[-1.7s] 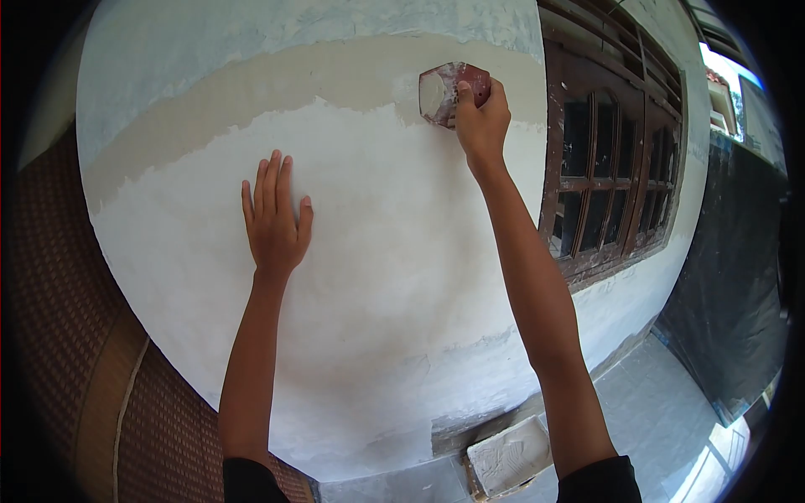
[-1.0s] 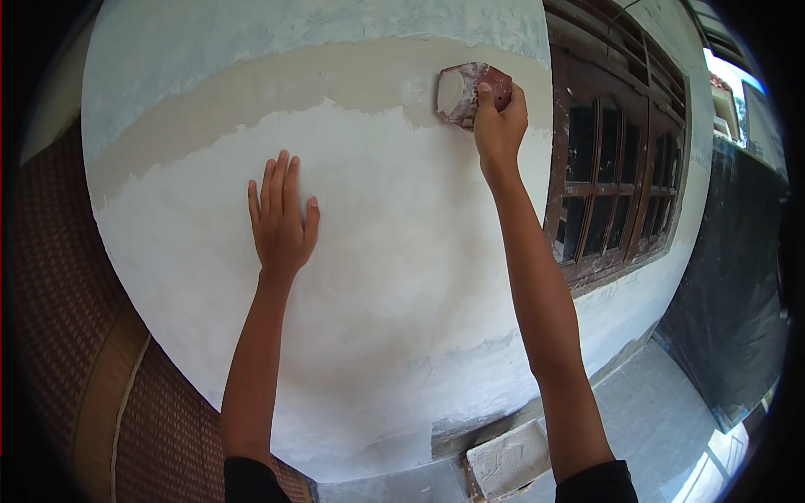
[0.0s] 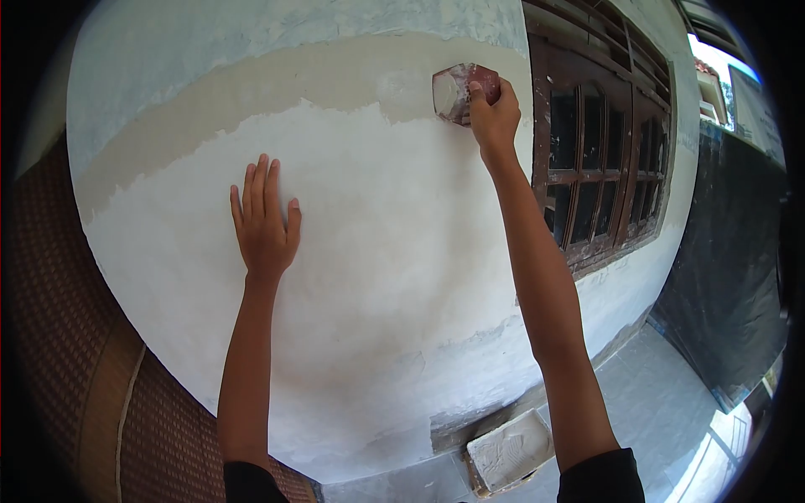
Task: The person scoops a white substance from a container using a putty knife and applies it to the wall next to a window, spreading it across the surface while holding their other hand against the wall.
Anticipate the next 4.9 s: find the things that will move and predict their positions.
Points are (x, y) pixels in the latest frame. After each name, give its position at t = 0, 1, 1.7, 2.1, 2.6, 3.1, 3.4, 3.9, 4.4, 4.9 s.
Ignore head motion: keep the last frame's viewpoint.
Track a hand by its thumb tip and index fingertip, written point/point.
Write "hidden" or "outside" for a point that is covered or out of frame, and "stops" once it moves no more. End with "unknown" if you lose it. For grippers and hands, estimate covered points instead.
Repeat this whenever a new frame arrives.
red plastic putty knife: (464, 93) (514, 104) (487, 98) (415, 89) (410, 91) (415, 93) (465, 92) (498, 106) (496, 104) (433, 96)
right hand: (474, 86)/(484, 81) (518, 94)/(526, 93) (498, 88)/(506, 87) (432, 77)/(444, 71) (427, 78)/(440, 72) (429, 81)/(441, 74) (470, 84)/(479, 83) (502, 96)/(511, 96) (504, 97)/(512, 95) (445, 88)/(457, 80)

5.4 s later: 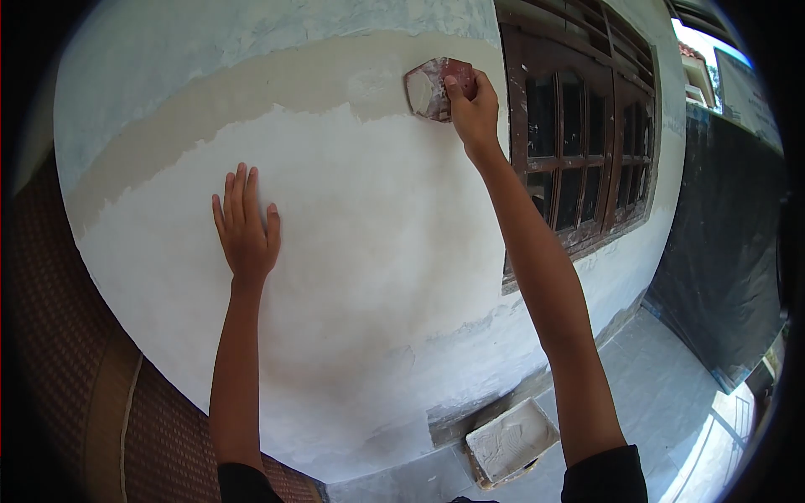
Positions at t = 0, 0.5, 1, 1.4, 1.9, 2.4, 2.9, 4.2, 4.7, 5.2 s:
red plastic putty knife: (439, 89) (508, 147) (518, 273) (535, 352) (544, 432) (529, 444) (524, 451) (526, 450) (530, 445) (525, 451)
left hand: (265, 208)/(254, 170) (265, 207)/(254, 170) (346, 291)/(345, 267) (413, 370)/(415, 354) (476, 453)/(473, 442) (485, 474)/(475, 465) stops
right hand: (452, 80)/(462, 73) (519, 137)/(518, 134) (528, 266)/(526, 257) (544, 347)/(541, 341) (549, 427)/(548, 422) (533, 441)/(528, 439) (528, 448)/(521, 447) (523, 447)/(518, 447) (528, 440)/(522, 439) (523, 447)/(518, 448)

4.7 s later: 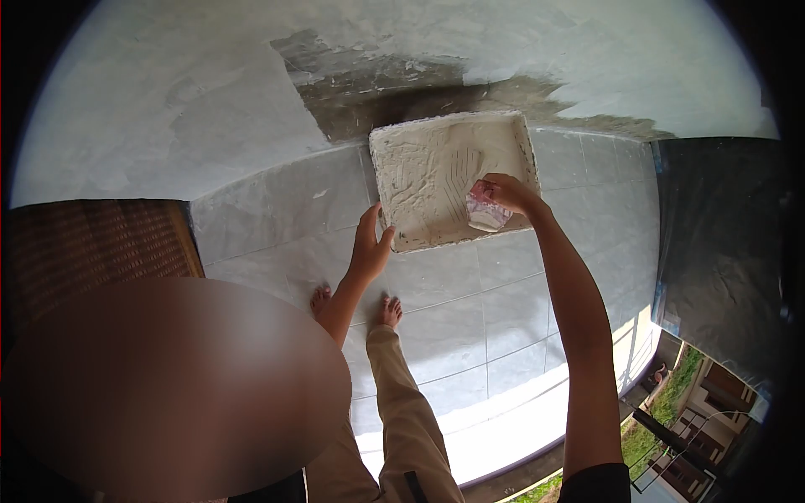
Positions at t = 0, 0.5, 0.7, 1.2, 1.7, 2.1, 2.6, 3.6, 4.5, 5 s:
red plastic putty knife: (487, 206) (473, 212) (474, 213) (495, 211) (523, 187) hidden hidden hidden hidden hidden
left hand: (391, 229)/(378, 204) (391, 236)/(379, 211) (390, 235)/(378, 210) (387, 236)/(374, 211) (339, 177)/(328, 138) unknown
right hand: (487, 195)/(477, 185) (472, 204)/(462, 198) (471, 204)/(460, 199) (492, 203)/(484, 203) (541, 179)/(512, 155) unknown

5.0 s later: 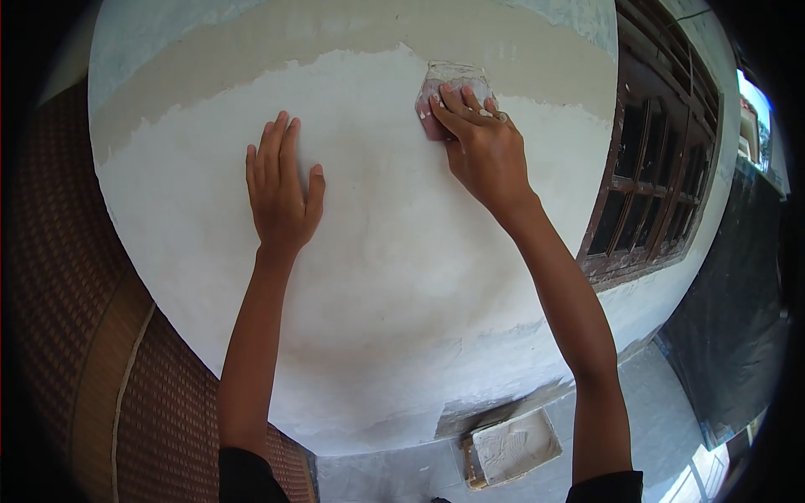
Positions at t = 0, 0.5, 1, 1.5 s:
red plastic putty knife: (453, 99) (461, 143) (499, 91) (498, 87)
right hand: (458, 127)/(438, 104) (472, 171)/(450, 150) (513, 85)/(517, 84) (515, 81)/(524, 82)

